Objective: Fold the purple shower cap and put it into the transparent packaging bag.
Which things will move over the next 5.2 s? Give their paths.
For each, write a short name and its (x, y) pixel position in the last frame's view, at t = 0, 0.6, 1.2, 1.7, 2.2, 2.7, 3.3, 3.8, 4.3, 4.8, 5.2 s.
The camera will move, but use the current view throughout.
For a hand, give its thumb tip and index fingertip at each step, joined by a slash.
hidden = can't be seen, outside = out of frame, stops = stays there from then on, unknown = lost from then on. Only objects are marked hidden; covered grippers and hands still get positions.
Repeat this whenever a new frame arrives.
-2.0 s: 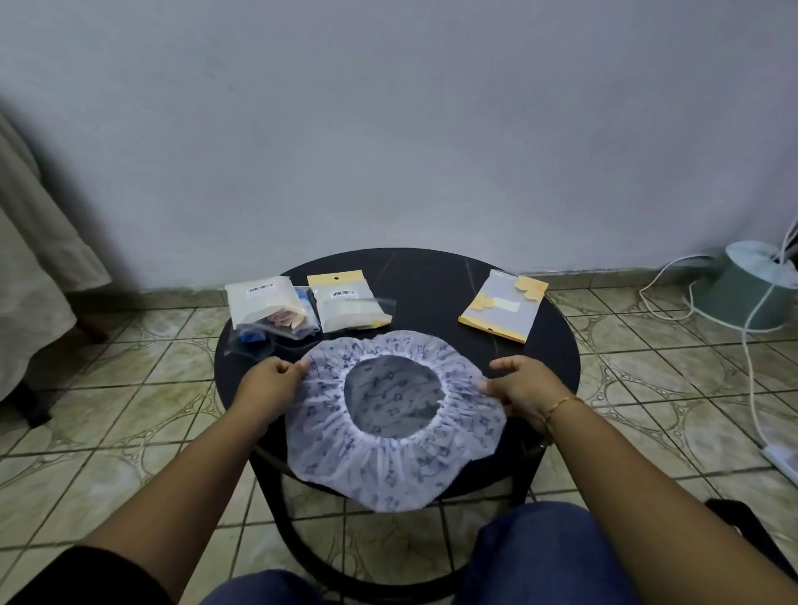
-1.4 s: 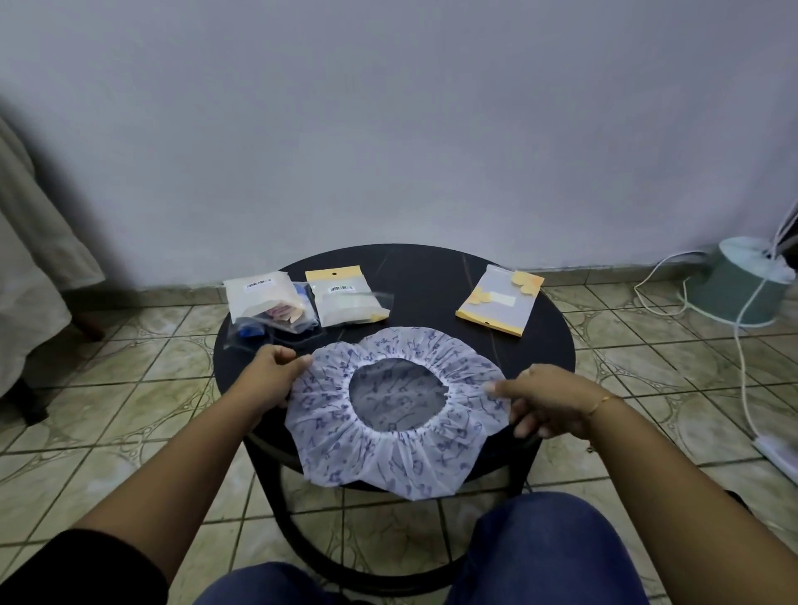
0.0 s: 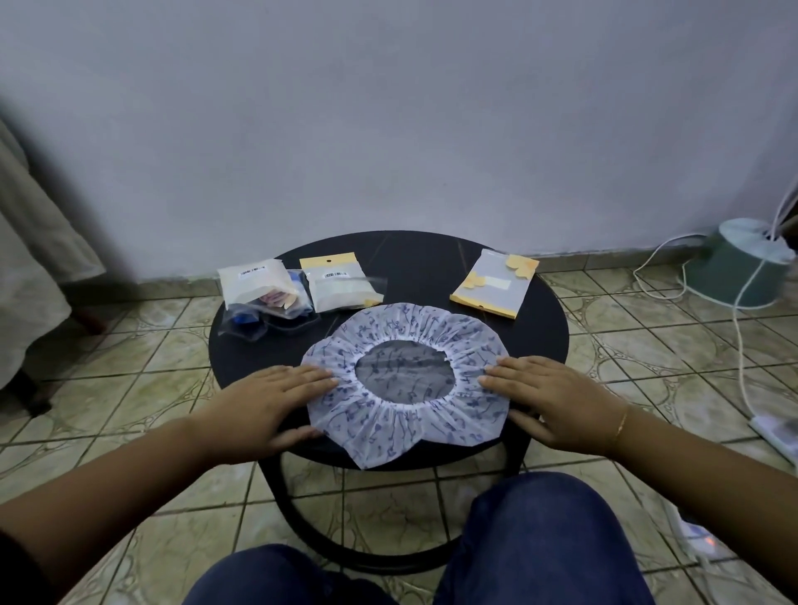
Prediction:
purple patterned shower cap: (403, 380) (406, 361) (403, 353) (403, 352) (405, 354) (410, 358) (426, 339) (412, 366) (415, 350) (424, 340) (426, 342)
left hand: (320, 427)/(332, 384) (308, 392)/(316, 405) (311, 341)/(298, 374) (334, 334)/(329, 319) (403, 370)/(390, 328) (381, 356)/(374, 333) (389, 361)/(395, 331) (388, 362)/(395, 337) (400, 375)/(404, 348) (445, 403)/(437, 372) (454, 407)/(447, 399)
right hand: (505, 409)/(481, 381) (503, 390)/(491, 378) (482, 342)/(495, 362) (479, 336)/(488, 326) (418, 359)/(427, 320) (448, 345)/(460, 325) (380, 351)/(388, 326) (435, 344)/(454, 322) (402, 345)/(419, 333) (438, 361)/(428, 353) (469, 421)/(460, 410)

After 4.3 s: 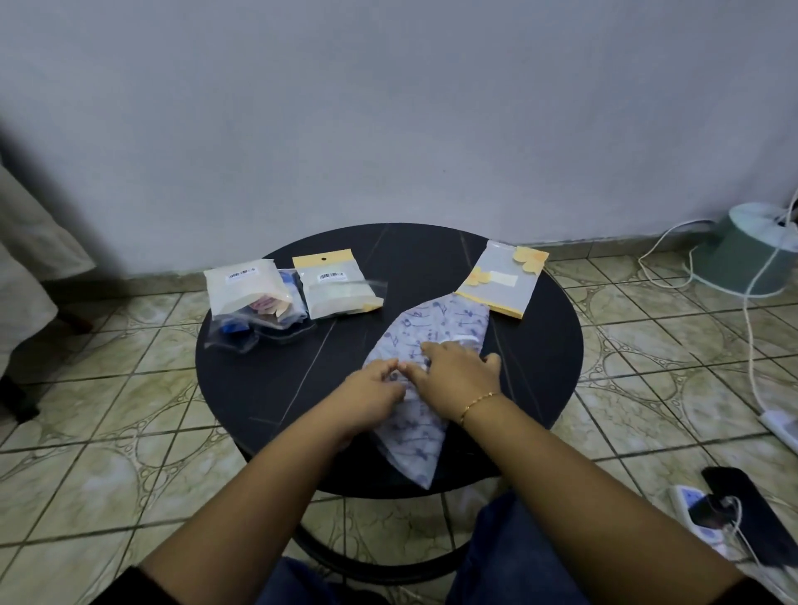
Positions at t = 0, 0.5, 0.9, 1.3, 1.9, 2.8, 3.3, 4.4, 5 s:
left hand: (403, 391)/(407, 358) (453, 423)/(443, 385) (463, 430)/(455, 417) (459, 432)/(452, 431) (464, 444)/(447, 433) (448, 417)/(453, 409) (457, 410)/(439, 427) (449, 430)/(450, 406) (444, 406)/(432, 395)
right hand: (405, 358)/(423, 341) (444, 376)/(433, 366) (481, 446)/(469, 430) (468, 439)/(470, 424) (475, 431)/(470, 418) (474, 431)/(468, 408) (471, 410)/(464, 390) (472, 418)/(462, 405) (465, 389)/(469, 393)

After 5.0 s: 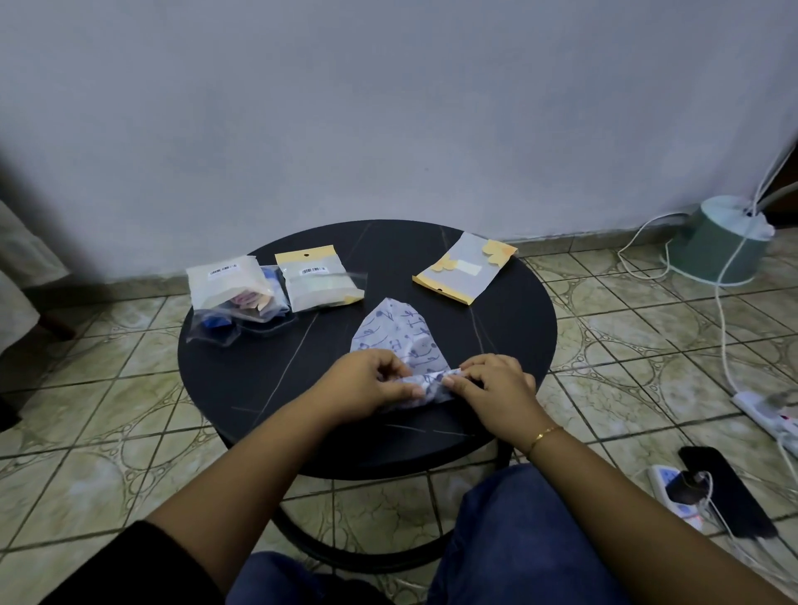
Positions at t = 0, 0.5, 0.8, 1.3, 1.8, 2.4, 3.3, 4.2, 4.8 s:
purple patterned shower cap: (400, 351) (409, 351) (408, 349) (408, 347) (408, 351) (410, 348) (407, 360) (332, 365) (380, 361)
left hand: (421, 388)/(410, 379) (419, 374)/(401, 372) (419, 380)/(407, 370) (400, 376)/(387, 378) (392, 356)/(377, 359) (404, 372)/(405, 357) (409, 391)/(402, 356) (401, 380)/(397, 329) (377, 390)/(373, 342)
right hand: (442, 372)/(447, 377) (444, 371)/(449, 358) (454, 377)/(445, 358) (446, 374)/(443, 378) (436, 349)/(457, 376) (434, 375)/(427, 360) (413, 373)/(415, 346) (375, 352)/(377, 320) (385, 367)/(389, 334)

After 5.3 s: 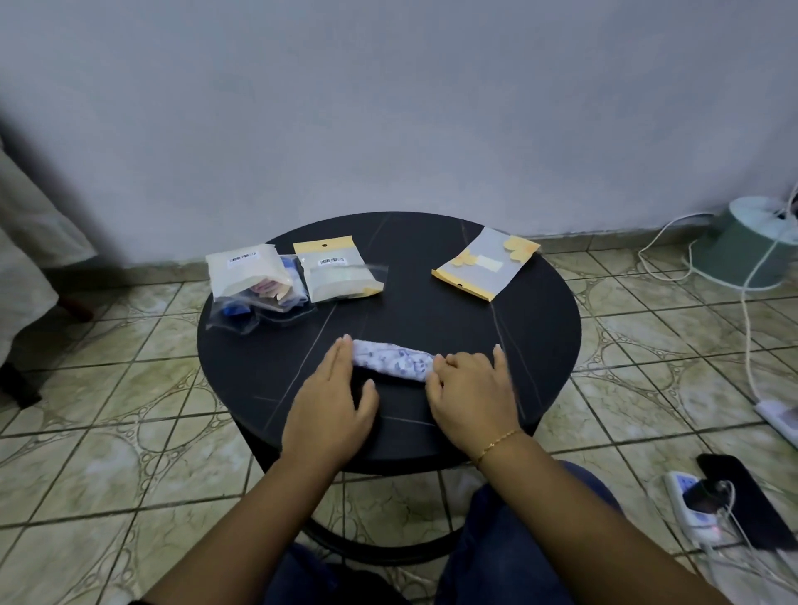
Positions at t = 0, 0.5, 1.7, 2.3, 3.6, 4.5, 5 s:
purple patterned shower cap: (394, 361) (416, 352) (526, 281) (503, 283) (526, 249) (507, 290) (515, 359)
clear packaging bag with yellow header: (487, 263) (487, 263) (482, 263) (467, 306) (470, 239) (447, 318) (435, 308)
left hand: (368, 377)/(348, 333) (416, 367)/(410, 369) (485, 309)/(482, 276) (476, 337)/(451, 332) (422, 312)/(402, 294) (457, 376)/(444, 344) (458, 363)/(457, 320)
right hand: (434, 364)/(434, 354) (429, 373)/(427, 374) (528, 302)/(534, 289) (513, 308)/(516, 289) (521, 260)/(510, 257) (513, 306)/(515, 297) (540, 358)/(527, 357)

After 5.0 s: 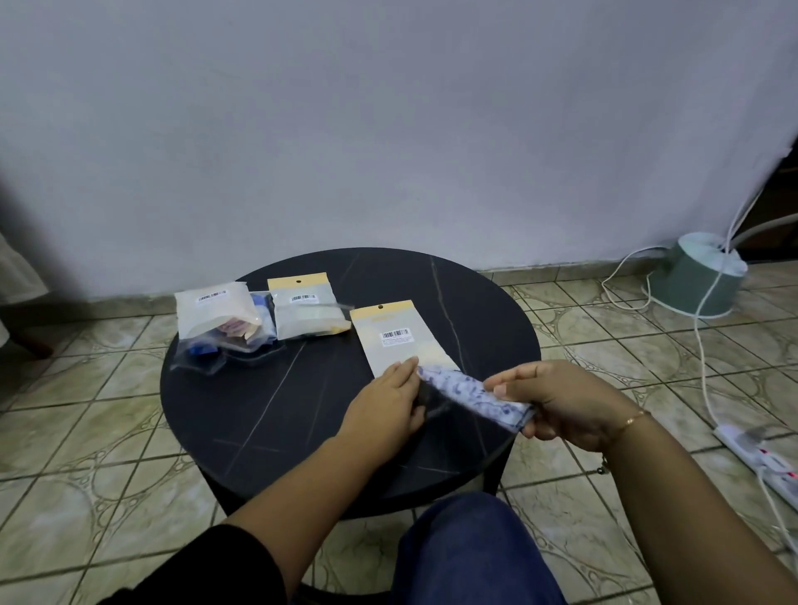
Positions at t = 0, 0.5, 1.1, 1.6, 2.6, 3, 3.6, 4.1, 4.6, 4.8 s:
purple patterned shower cap: (474, 397) (451, 408) (440, 392) hidden hidden hidden hidden hidden hidden hidden
clear packaging bag with yellow header: (401, 344) (409, 336) (412, 342) (412, 346) (426, 362) (424, 357) (423, 357) (429, 356) (428, 353) (428, 349)
left hand: (423, 400)/(422, 357) (426, 412)/(427, 383) (427, 424)/(432, 391) (430, 425)/(438, 403) (401, 424)/(405, 407) (390, 390)/(393, 389) (392, 376)/(383, 396) (395, 370)/(381, 397) (421, 375)/(419, 342) (425, 389)/(425, 353)
right hand: (496, 395)/(484, 394) (455, 395)/(443, 394) (441, 388)/(443, 382) (448, 400)/(439, 372) (465, 420)/(457, 414) (460, 389)/(459, 402) (463, 384)/(471, 367) (467, 391)/(459, 369) (441, 378)/(439, 349) (430, 382)/(437, 351)

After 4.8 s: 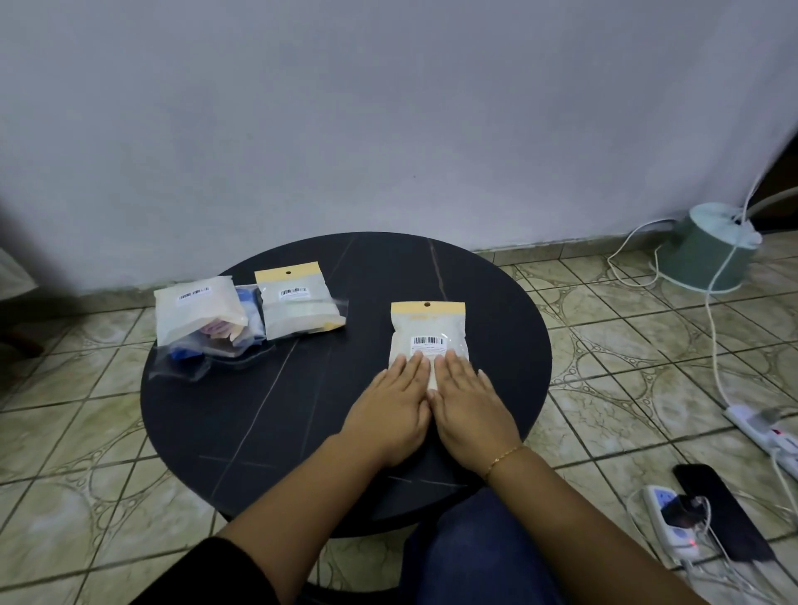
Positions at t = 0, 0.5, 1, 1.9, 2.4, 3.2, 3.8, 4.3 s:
purple patterned shower cap: hidden hidden (448, 306) (433, 288) stops
clear packaging bag with yellow header: (429, 347) (434, 342) (453, 304) (439, 292) stops
clear packaging bag with yellow header: (298, 301) (298, 301) (298, 301) (337, 330) (358, 358) stops
left hand: (427, 391)/(426, 351) (425, 386)/(379, 345) (406, 356)/(393, 293) (337, 359)/(361, 307) (344, 414)/(325, 366) (328, 414)/(322, 418) (323, 391)/(318, 407) (317, 396)/(317, 414)
right hand: (432, 383)/(439, 348) (433, 383)/(447, 344) (455, 320)/(455, 326) (387, 391)/(389, 321) (393, 409)/(392, 406) (391, 404)/(390, 403) (403, 381)/(407, 391) (393, 375)/(415, 389)

